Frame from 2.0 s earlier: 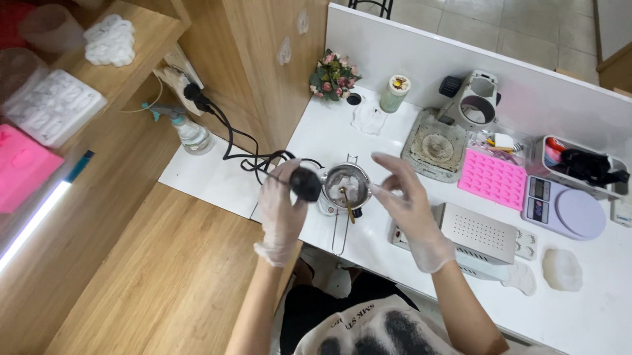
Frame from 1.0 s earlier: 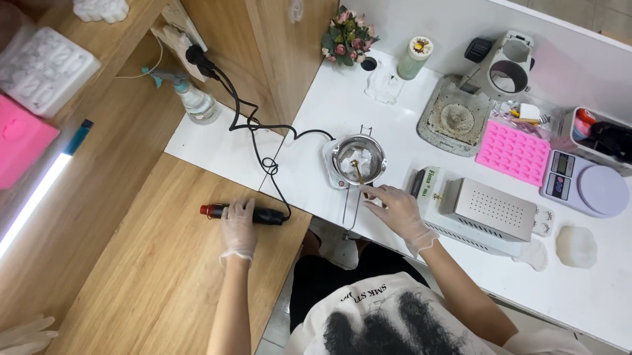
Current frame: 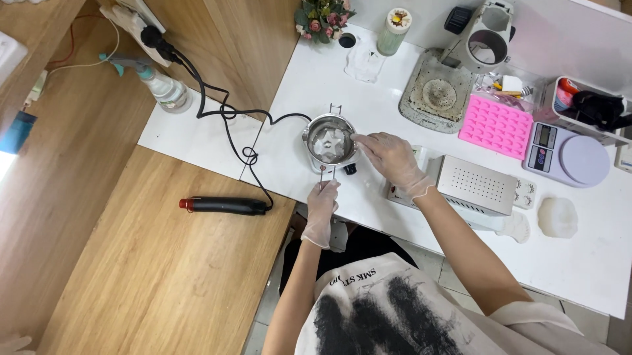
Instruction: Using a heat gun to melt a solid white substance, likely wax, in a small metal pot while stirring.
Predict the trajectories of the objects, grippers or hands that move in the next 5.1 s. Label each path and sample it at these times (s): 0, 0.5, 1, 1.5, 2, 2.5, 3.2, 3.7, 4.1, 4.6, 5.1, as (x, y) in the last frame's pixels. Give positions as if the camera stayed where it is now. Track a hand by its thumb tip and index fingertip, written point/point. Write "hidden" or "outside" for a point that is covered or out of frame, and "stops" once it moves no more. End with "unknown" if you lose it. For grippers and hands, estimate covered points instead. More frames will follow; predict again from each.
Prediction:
small gold spoon: (348, 139) (341, 134) (345, 148) (339, 149) (335, 148) (335, 147) (339, 143) (346, 141) (337, 140) (337, 137) (341, 141)
left hand: (335, 182)/(337, 183) (335, 183)/(341, 189) (335, 183)/(342, 192) (335, 184)/(342, 193) (335, 183)/(341, 193) (336, 186)/(342, 196) (336, 185)/(343, 195) (334, 187)/(331, 186) (332, 192)/(320, 169) (324, 189)/(311, 171) (324, 189)/(310, 172)
right hand: (362, 149)/(353, 138) (350, 155)/(344, 140) (355, 152)/(351, 142) (351, 159)/(344, 145) (348, 155)/(344, 146) (344, 148)/(342, 142) (353, 138)/(352, 136) (354, 132)/(352, 137) (350, 134)/(346, 136) stops

